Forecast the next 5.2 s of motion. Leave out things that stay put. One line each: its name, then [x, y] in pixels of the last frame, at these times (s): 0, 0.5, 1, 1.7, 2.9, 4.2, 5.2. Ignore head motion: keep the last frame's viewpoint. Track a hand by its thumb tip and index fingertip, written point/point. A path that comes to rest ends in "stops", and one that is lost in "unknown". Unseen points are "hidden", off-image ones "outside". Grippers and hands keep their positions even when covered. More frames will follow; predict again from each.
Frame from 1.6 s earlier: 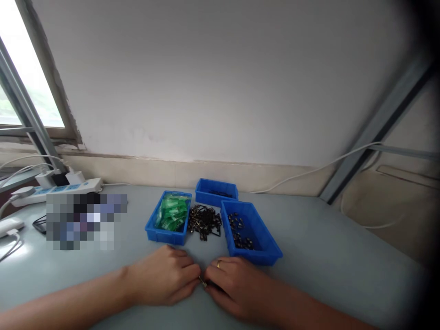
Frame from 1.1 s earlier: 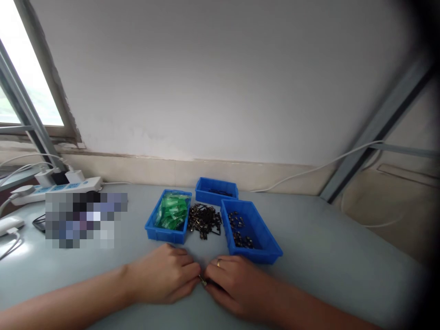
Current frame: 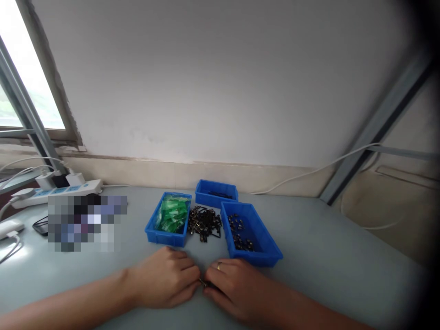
left hand: [200, 282]/[189, 287] [200, 284]/[188, 288] [200, 284]/[189, 288] [201, 289]/[189, 292] [199, 281]/[191, 289] [198, 281]/[188, 288] [193, 269]/[187, 273]
right hand: [205, 291]/[211, 292] [206, 290]/[212, 290] [204, 295]/[212, 290] [208, 294]/[214, 294] [209, 286]/[208, 283] [207, 303]/[206, 301] [224, 257]/[236, 214]

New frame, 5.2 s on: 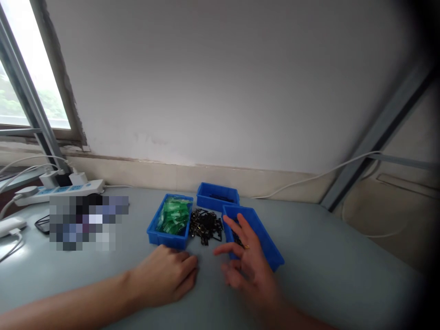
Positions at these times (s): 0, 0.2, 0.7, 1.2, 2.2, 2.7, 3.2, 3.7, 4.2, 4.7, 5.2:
small black metal pin: hidden hidden hidden hidden [203, 243] [200, 257] stops
right hand: [226, 261]/[239, 218] [218, 275]/[214, 230] [207, 293]/[197, 260] [205, 291]/[196, 258] [205, 289]/[194, 264] [208, 286]/[194, 276] [208, 288]/[194, 277] stops

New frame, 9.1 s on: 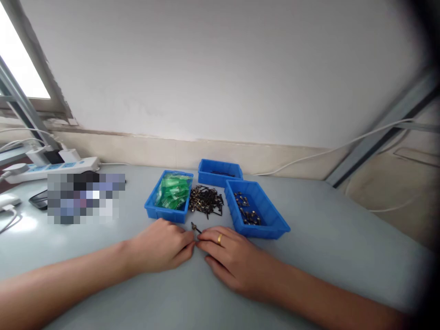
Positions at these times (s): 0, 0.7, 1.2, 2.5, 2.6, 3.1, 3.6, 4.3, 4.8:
small black metal pin: [199, 231] [198, 231] [199, 231] [199, 231] [199, 231] [199, 230] [199, 231] [201, 238] [202, 243]
right hand: [207, 258]/[195, 247] [207, 257]/[195, 250] [208, 258]/[195, 248] [208, 259]/[195, 249] [208, 258]/[195, 248] [208, 260]/[195, 249] [209, 258]/[194, 247] [212, 258]/[198, 258] [213, 258]/[204, 264]

